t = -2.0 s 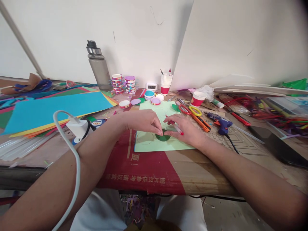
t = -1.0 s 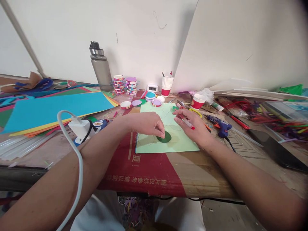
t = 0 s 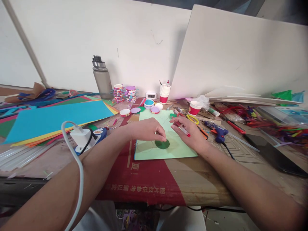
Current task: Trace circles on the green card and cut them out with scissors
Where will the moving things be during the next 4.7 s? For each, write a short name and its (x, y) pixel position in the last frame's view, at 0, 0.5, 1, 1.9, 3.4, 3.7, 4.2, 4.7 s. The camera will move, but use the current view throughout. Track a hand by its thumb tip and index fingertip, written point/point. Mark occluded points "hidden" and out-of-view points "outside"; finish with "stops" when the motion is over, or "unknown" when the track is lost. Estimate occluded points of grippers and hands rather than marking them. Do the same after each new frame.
red and clear pen: (183, 130) (194, 125) (193, 127) (192, 124) (188, 127) (191, 125) (192, 126) (189, 121)
left hand: (165, 140)/(164, 144) (151, 96)/(151, 103) (150, 104)/(150, 103) (152, 107)/(153, 107) (157, 129)/(155, 129) (159, 129)/(159, 129) (164, 143)/(166, 141) (163, 148)/(166, 141)
right hand: (173, 126)/(171, 124) (182, 117)/(178, 116) (178, 119)/(175, 120) (182, 118)/(179, 117) (178, 121)/(175, 120) (180, 119)/(177, 118) stops

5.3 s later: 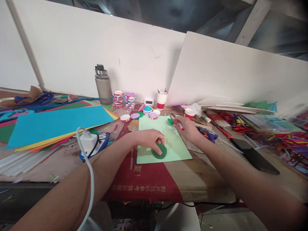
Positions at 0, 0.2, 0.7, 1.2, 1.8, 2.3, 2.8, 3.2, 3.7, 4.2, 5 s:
red and clear pen: (180, 124) (174, 121) (174, 118) (182, 125) (190, 120) (183, 127) (179, 142) (190, 125) (188, 125) (188, 126) (182, 126)
dark green paper circle: (160, 151) (162, 137) (145, 117) (142, 119) (130, 105) (138, 121) (137, 123) stops
bright green paper circle: (171, 121) (170, 122) (169, 119) (168, 126) (177, 120) (169, 128) (164, 147) (164, 147) (165, 147) stops
left hand: (161, 155)/(161, 147) (165, 140)/(161, 139) (147, 118)/(145, 113) (142, 122)/(141, 115) (129, 107)/(128, 102) (135, 122)/(137, 118) (153, 127)/(151, 129) (161, 148)/(163, 150) (162, 151)/(162, 152) (164, 143)/(163, 147) (167, 151)/(164, 151)
right hand: (175, 125)/(173, 122) (170, 123)/(170, 119) (173, 117)/(169, 116) (172, 123)/(172, 122) (181, 118)/(180, 117) (173, 125)/(172, 124) (167, 149)/(163, 143) (176, 123)/(174, 121) (175, 124)/(173, 122) (175, 123)/(173, 123) (172, 124)/(170, 124)

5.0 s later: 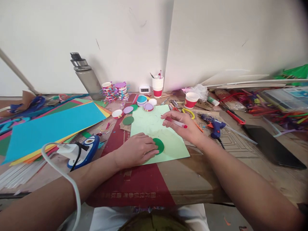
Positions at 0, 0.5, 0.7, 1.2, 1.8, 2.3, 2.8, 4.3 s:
red and clear pen: (176, 122) (181, 111) (174, 116) (164, 127) stops
left hand: (159, 153)/(158, 150) (160, 154)/(157, 152) (162, 159)/(158, 151) stops
right hand: (164, 121)/(162, 121) (168, 112)/(167, 122) (163, 118)/(163, 121) (155, 130)/(156, 136) (156, 130)/(156, 136) (154, 133)/(156, 138) stops

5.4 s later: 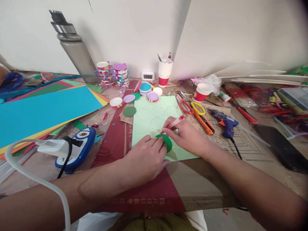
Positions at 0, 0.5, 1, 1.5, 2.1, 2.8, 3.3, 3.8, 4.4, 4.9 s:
red and clear pen: (174, 123) (175, 123) (175, 122) (176, 122) (175, 123) (181, 129) (183, 133) (185, 137) (184, 142) (180, 145)
left hand: (169, 161)/(166, 148) (169, 160)/(166, 149) (169, 160)/(165, 148) (166, 153)/(164, 149) (157, 144)/(164, 146) (158, 144)/(164, 146) (161, 146)/(163, 147) (163, 147)/(164, 146) (161, 146)/(163, 147) (158, 142)/(160, 147)
right hand: (164, 130)/(165, 134) (165, 129)/(167, 133) (167, 129)/(169, 133) (168, 130)/(171, 134) (169, 131)/(171, 134) (172, 134)/(174, 137) (174, 138)/(176, 141) (175, 142)/(177, 146) (174, 148)/(176, 152) (170, 152)/(172, 156)

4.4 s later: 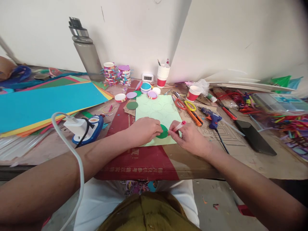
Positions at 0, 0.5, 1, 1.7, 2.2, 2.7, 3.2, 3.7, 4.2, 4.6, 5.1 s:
red and clear pen: (178, 127) (174, 129) (171, 130) (166, 128) (166, 125) (164, 126) (166, 128) (170, 130) (183, 115) (176, 119) (174, 117)
left hand: (159, 133)/(160, 135) (156, 130)/(158, 135) (154, 132)/(155, 137) (152, 129)/(157, 134) (154, 127)/(160, 126) (152, 128)/(157, 131) (150, 129)/(156, 134) (149, 130)/(158, 135) (160, 140)/(161, 138) (161, 141)/(161, 140) (174, 165)/(164, 137)
right hand: (170, 132)/(171, 135) (166, 134)/(168, 138) (163, 135)/(164, 139) (159, 133)/(161, 138) (157, 130)/(160, 136) (156, 131)/(158, 137) (158, 133)/(159, 137) (160, 135)/(161, 139) (171, 117)/(170, 122) (167, 122)/(167, 125) (164, 119)/(164, 123)

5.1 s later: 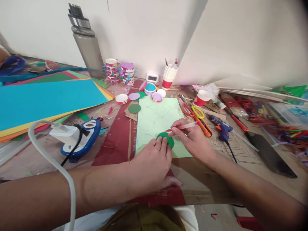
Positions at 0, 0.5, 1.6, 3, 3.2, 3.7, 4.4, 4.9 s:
red and clear pen: (183, 126) (173, 126) (176, 124) (172, 127) (172, 127) (178, 121) (176, 121) (172, 127)
left hand: (180, 185)/(169, 148) (181, 186)/(170, 148) (180, 184)/(169, 147) (180, 184)/(168, 148) (181, 185)/(168, 148) (181, 178)/(168, 147) (183, 189)/(172, 158) (185, 194)/(172, 159)
right hand: (172, 129)/(171, 133) (162, 130)/(162, 136) (166, 127)/(166, 132) (161, 132)/(162, 137) (161, 132)/(162, 138) (168, 121)/(170, 126) (167, 123)/(168, 128) (162, 133)/(164, 138)

